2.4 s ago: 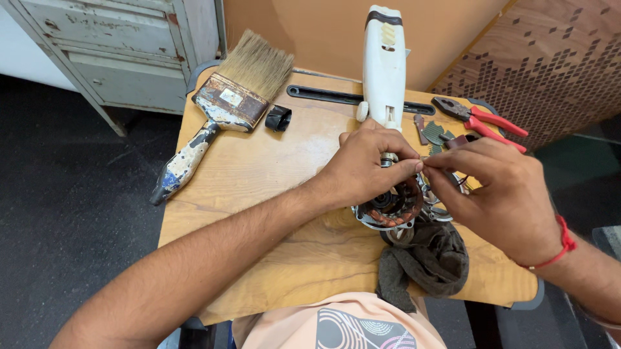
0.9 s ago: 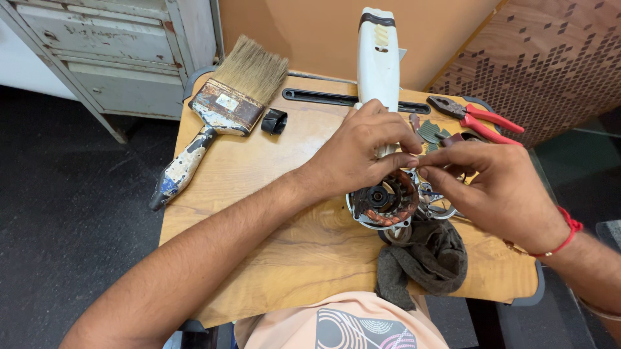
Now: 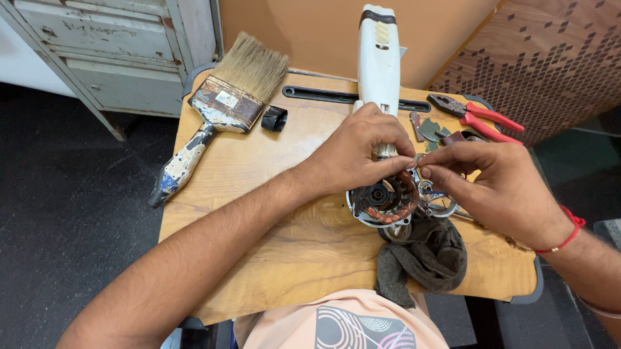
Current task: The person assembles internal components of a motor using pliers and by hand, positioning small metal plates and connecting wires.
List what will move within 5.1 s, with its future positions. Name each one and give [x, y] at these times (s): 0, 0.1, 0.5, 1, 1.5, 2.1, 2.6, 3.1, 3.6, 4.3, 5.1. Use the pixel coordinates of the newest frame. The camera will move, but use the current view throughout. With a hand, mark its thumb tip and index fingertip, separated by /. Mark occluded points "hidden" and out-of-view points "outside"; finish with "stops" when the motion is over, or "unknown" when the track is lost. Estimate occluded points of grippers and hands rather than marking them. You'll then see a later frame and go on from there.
thin motor lead wires: [418, 168] [418, 168] [418, 170] [416, 168] [418, 172] [420, 176] [418, 174] [419, 179] [421, 176] [424, 185] [425, 176]
left hand: [409, 167]/[405, 157] [409, 167]/[406, 156] [411, 168]/[404, 161] [397, 150]/[401, 143] [410, 166]/[410, 159] [423, 177]/[417, 167] [409, 174]/[415, 163] [420, 178]/[412, 164] [422, 173]/[410, 161] [412, 167]/[414, 161] [397, 172]/[418, 162]
right hand: [430, 173]/[425, 164] [430, 174]/[424, 164] [428, 176]/[423, 165] [430, 174]/[425, 167] [427, 175]/[425, 168] [424, 177]/[416, 172] [426, 175]/[415, 170] [424, 175]/[416, 173] [423, 177]/[419, 167] [427, 180]/[413, 171] [431, 177]/[431, 171]

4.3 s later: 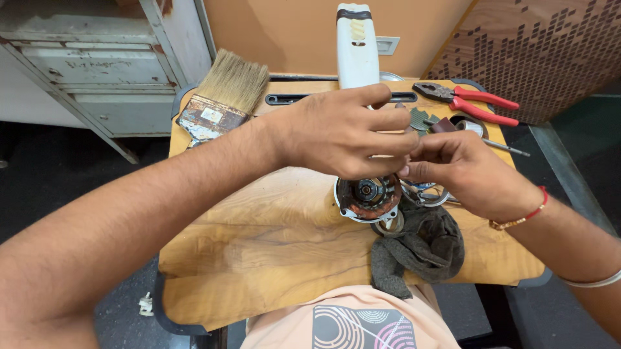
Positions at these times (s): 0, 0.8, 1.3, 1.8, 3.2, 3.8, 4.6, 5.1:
thin motor lead wires: [402, 176] [403, 167] stops
left hand: [381, 161]/[383, 154] [373, 166]/[391, 154] [390, 153]/[391, 159] [389, 150]/[380, 154] [389, 125]/[378, 140] [385, 158]/[404, 152] [399, 150]/[388, 161] [395, 162]/[410, 151]
right hand: [408, 170]/[395, 163] [411, 168]/[412, 161] [405, 170]/[404, 160] [406, 169]/[407, 158] [405, 170]/[409, 163] [410, 172]/[409, 172] [405, 173]/[411, 166] [411, 169]/[411, 160]

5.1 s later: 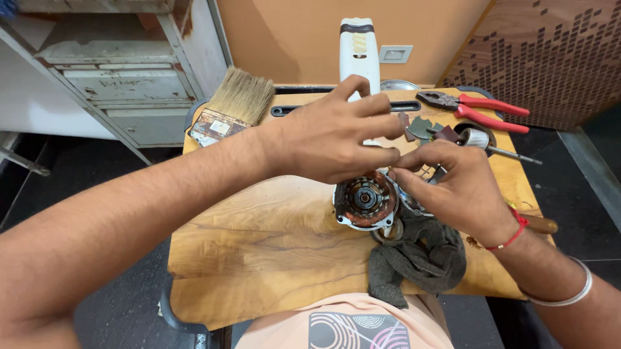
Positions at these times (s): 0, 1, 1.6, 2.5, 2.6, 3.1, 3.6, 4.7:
left hand: [376, 170]/[390, 159] [385, 136]/[376, 148] [371, 178]/[380, 168] [376, 174]/[382, 164] [368, 173]/[370, 162] [374, 169]/[362, 172] [366, 181]/[364, 173] [370, 165]/[368, 166]

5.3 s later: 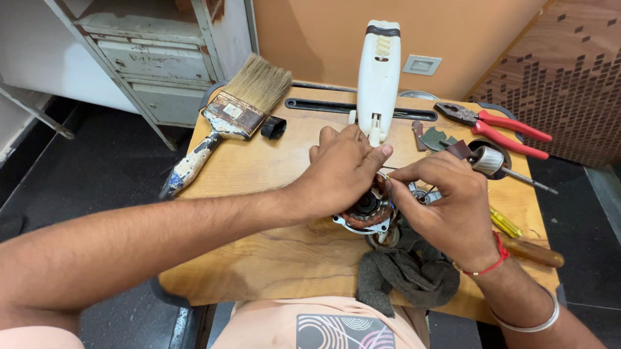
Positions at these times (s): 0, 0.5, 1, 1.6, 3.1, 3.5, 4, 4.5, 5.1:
red-handled pliers: [486, 124] [486, 124] [486, 124] [486, 124] [481, 113] [499, 111] [466, 80] [424, 93] [436, 103]
thin motor lead wires: [386, 177] [396, 180] [392, 177] [392, 177] [396, 177] [398, 183] [395, 178] stops
left hand: [388, 153]/[368, 172] [389, 182]/[378, 176] [384, 179]/[386, 174] [376, 168]/[379, 166] [386, 171]/[383, 171] [390, 177]/[388, 173] [387, 177]/[387, 173] [388, 180]/[385, 181] [386, 179]/[385, 178]
right hand: [393, 183]/[399, 177] [401, 181]/[406, 179] [394, 182]/[397, 177] [404, 184]/[401, 187] [493, 136]/[502, 98] [505, 125]/[507, 110] [485, 67]/[456, 48] [436, 68]/[421, 58] [458, 92]/[448, 74]

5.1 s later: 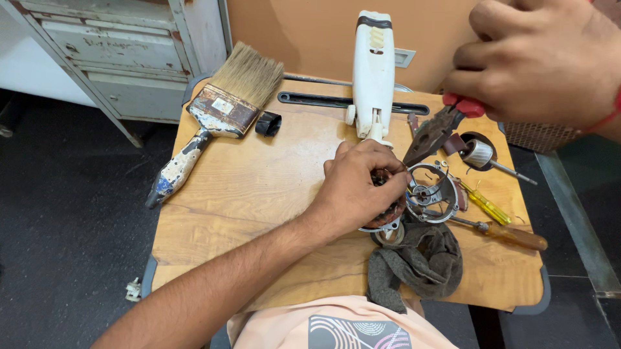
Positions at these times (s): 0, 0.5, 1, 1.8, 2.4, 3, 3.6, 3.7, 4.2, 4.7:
red-handled pliers: [459, 107] [477, 127] [473, 123] [481, 128] [478, 121] [481, 129] [478, 127] [479, 127] [491, 127] [484, 110]
left hand: [405, 182]/[400, 180] [405, 183]/[400, 179] [406, 183]/[402, 179] [406, 182]/[401, 178] [404, 183]/[399, 178] [406, 182]/[401, 178] [405, 183]/[399, 179] [405, 185]/[400, 180] [497, 139]/[469, 88] [479, 132]/[459, 122]
right hand: [475, 95]/[465, 77] [492, 153]/[499, 123] [485, 127]/[462, 101] [509, 123]/[491, 98] [507, 141]/[506, 114] [505, 124]/[490, 100] [505, 148]/[507, 121] [504, 142]/[506, 118] [526, 131]/[500, 102] [520, 105]/[501, 88]

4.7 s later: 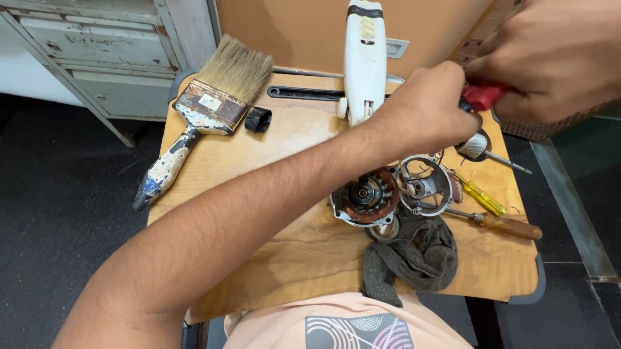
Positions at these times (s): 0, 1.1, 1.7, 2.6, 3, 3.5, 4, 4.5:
red-handled pliers: [475, 99] [461, 80] [446, 77] [440, 75] [442, 69] [450, 77] [438, 75] [443, 61]
left hand: [470, 121]/[450, 111] [465, 113]/[451, 108] [443, 105]/[440, 113] [467, 96]/[454, 101] [460, 84]/[448, 101] [468, 87]/[457, 104] [457, 93]/[460, 104] [458, 89]/[448, 90]
right hand: [512, 93]/[493, 76] outside/[487, 13] outside outside outside outside outside outside

